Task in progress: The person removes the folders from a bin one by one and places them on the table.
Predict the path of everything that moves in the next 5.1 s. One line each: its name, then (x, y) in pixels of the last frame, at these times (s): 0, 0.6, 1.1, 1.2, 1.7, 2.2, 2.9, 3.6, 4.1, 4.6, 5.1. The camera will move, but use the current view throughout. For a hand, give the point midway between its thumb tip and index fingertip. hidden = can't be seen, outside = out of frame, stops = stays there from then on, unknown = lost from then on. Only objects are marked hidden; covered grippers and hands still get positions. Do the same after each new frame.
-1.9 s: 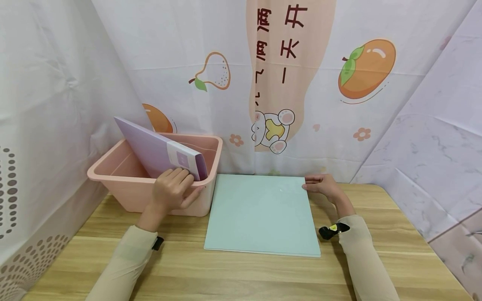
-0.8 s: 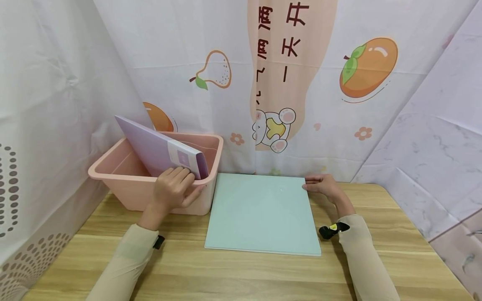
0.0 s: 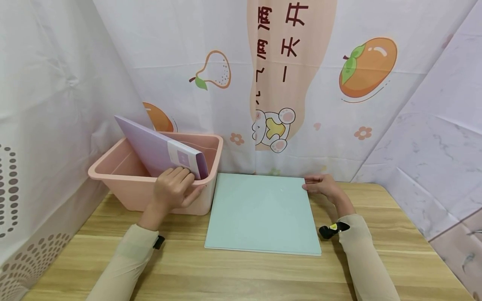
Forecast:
right hand: (303, 183) (303, 182) (305, 174) (306, 172) (313, 153) (290, 128) (215, 145) (191, 159) (190, 158) (196, 148) (195, 145)

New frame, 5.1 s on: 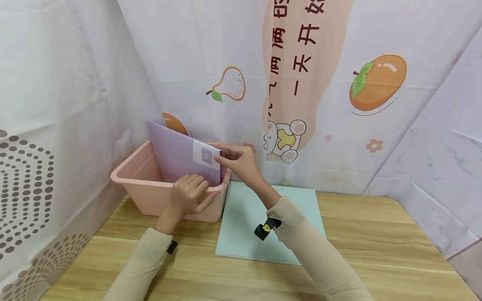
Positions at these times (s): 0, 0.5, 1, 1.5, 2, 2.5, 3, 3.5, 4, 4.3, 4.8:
purple folder with white label: (183, 156) (186, 154) (187, 148) (191, 133) (197, 125) (193, 121) (185, 120) (181, 120) (194, 135) (202, 134) (221, 132)
right hand: (211, 152) (218, 149) (223, 141) (240, 133) (248, 137) (250, 133) (240, 115) (233, 96) (250, 103) (265, 106) (290, 112)

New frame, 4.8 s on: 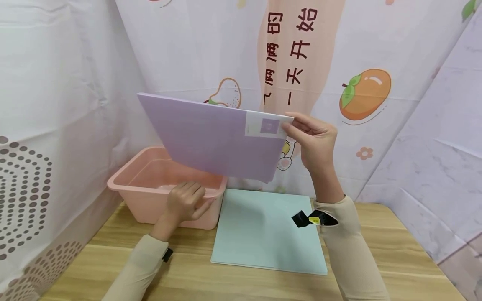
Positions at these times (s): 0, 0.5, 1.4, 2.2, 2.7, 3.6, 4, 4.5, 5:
purple folder with white label: (218, 139) (234, 139) (271, 142) (291, 154) (293, 180) (297, 189) (293, 190) (288, 194) (288, 194)
right hand: (284, 120) (304, 126) (339, 134) (363, 149) (359, 160) (357, 164) (353, 166) (346, 167) (344, 167)

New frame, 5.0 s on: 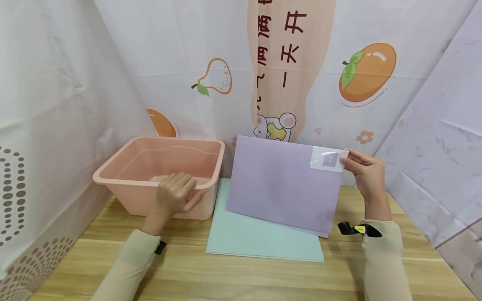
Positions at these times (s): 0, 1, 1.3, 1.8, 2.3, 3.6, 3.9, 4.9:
purple folder with white label: (284, 184) (281, 186) (280, 187) (277, 189) (277, 190) (275, 192) (274, 193) (272, 197)
right hand: (344, 154) (339, 155) (337, 155) (334, 156) (333, 156) (330, 158) (330, 158) (325, 161)

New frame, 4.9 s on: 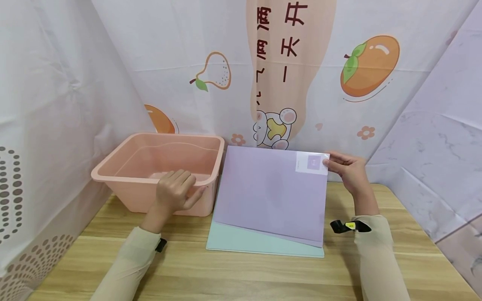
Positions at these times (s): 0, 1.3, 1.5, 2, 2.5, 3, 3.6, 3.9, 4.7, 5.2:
purple folder with white label: (272, 194) (268, 202) (268, 202) (268, 202) (267, 203) (267, 205) (267, 207) (267, 208) stops
right hand: (326, 158) (319, 165) (319, 165) (318, 166) (316, 167) (315, 168) (316, 170) (316, 170) (317, 173) (312, 173)

